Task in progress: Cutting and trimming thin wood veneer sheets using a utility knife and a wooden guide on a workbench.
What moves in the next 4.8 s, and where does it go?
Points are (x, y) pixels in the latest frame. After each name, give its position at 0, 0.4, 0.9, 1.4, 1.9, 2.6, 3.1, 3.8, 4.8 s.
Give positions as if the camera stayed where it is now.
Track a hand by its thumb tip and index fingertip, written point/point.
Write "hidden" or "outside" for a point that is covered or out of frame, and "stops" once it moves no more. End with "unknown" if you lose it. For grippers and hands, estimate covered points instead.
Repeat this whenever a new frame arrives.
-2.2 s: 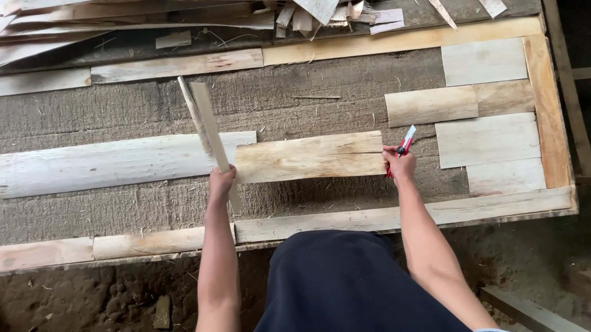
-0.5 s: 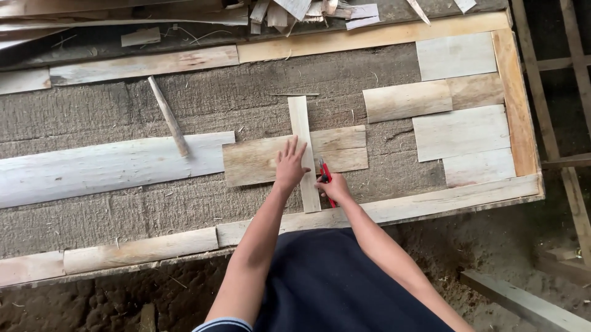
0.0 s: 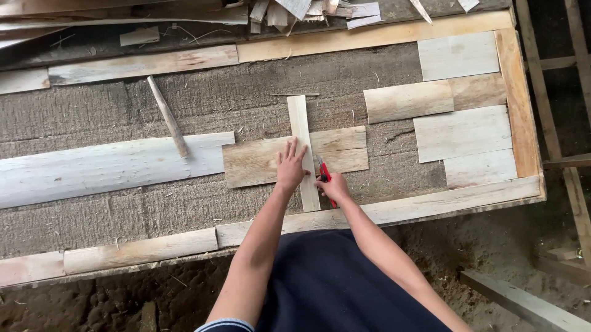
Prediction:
red utility knife: (326, 178) (323, 172) (327, 172) (325, 166) (327, 175) stops
narrow pale wooden guide strip: (303, 153) (303, 153) (304, 149) (296, 143) (303, 151) stops
left hand: (311, 175)/(307, 147) (310, 176)/(307, 146) (306, 161)/(302, 146) (298, 155)/(295, 147) (311, 168)/(302, 145) (310, 171)/(305, 146) stops
right hand: (314, 184)/(315, 181) (315, 183)/(315, 181) (316, 179)/(318, 177) (310, 172)/(315, 170) (314, 180)/(316, 175) stops

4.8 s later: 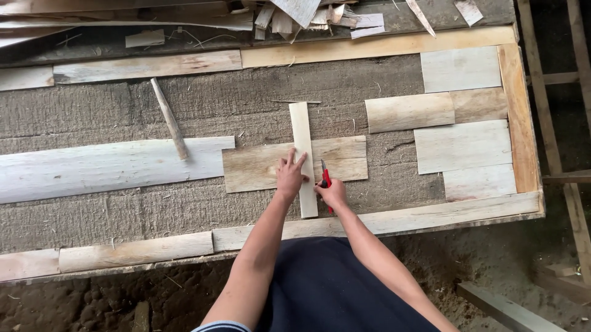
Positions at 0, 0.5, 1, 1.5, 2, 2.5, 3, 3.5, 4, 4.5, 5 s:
red utility knife: (326, 181) (327, 166) (319, 162) (318, 153) (314, 151) (315, 154) (317, 186) (319, 193) (319, 157) (314, 150) (316, 174)
right hand: (315, 189)/(317, 185) (315, 175)/(321, 176) (311, 175)/(318, 170) (311, 164)/(317, 166) (310, 163)/(316, 163) (310, 165)/(316, 166) (313, 196)/(320, 197) (316, 203)/(322, 205) (315, 165)/(321, 169) (308, 159)/(315, 162) (310, 183)/(318, 185)

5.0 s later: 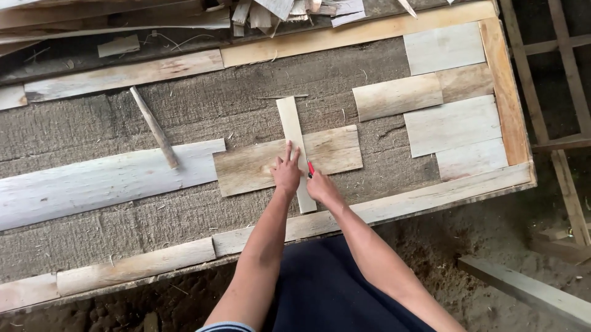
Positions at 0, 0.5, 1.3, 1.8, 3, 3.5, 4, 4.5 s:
red utility knife: (310, 169) (315, 188) (309, 144) (306, 144) (317, 189) (314, 157) (305, 144) (306, 144)
right hand: (305, 179)/(313, 180) (315, 195)/(320, 198) (306, 151)/(312, 153) (298, 151)/(305, 153) (316, 193)/(321, 198) (310, 163)/(316, 167) (297, 152)/(305, 154) (297, 153)/(305, 154)

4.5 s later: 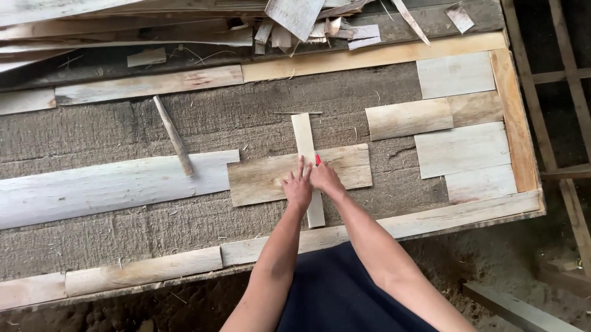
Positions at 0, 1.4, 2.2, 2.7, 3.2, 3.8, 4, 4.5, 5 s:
red utility knife: (318, 160) (349, 202) (321, 211) (334, 210) stops
narrow pale wooden guide strip: (308, 170) (311, 169) (251, 132) stops
wide tan veneer sheet: (299, 174) (299, 174) (301, 174) (304, 173) (322, 174) (329, 173) (333, 174) (306, 179) (304, 182)
left hand: (308, 185)/(310, 166) (321, 191)/(303, 164) (308, 175)/(302, 152) (312, 160)/(308, 156) (330, 156)/(324, 154) (337, 143)/(332, 154) (342, 140)/(339, 152) (323, 150)/(316, 163) (317, 155)/(313, 168)
right hand: (310, 168)/(317, 170) (342, 202)/(344, 204) (332, 219)/(325, 207) (339, 196)/(340, 192) (410, 153)/(402, 162) (398, 145)/(391, 157) (382, 151)/(375, 163) (377, 148)/(378, 159) (373, 149)/(383, 164)

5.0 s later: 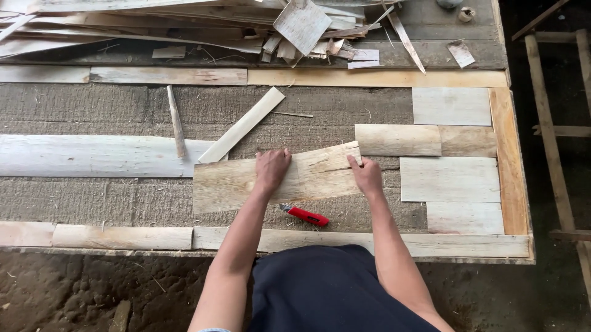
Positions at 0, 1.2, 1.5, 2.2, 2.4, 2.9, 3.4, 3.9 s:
red utility knife: (306, 216) (306, 216) (306, 216) (306, 216) (306, 216) (306, 216) (332, 191) (337, 185)
wide tan veneer sheet: (277, 179) (242, 204) (242, 205) (282, 185) (289, 187) (277, 178) (268, 177) (292, 169)
small tan veneer piece: hidden (312, 165) (303, 93) (304, 62) stops
small tan veneer piece: hidden (313, 146) (313, 70) (332, 36) stops
left hand: (288, 153)/(286, 166) (280, 170)/(274, 178) (279, 168)/(273, 177) (295, 154)/(284, 155) (291, 169)/(278, 161) (264, 162)/(259, 159) (253, 165)/(248, 162) (290, 169)/(279, 149)
right hand: (347, 159)/(355, 175) (332, 148)/(332, 151) (335, 72)/(333, 78) (310, 172)/(314, 168) (318, 167)/(322, 164) (304, 208)/(311, 199) (323, 194)/(327, 196) (329, 189)/(331, 192)

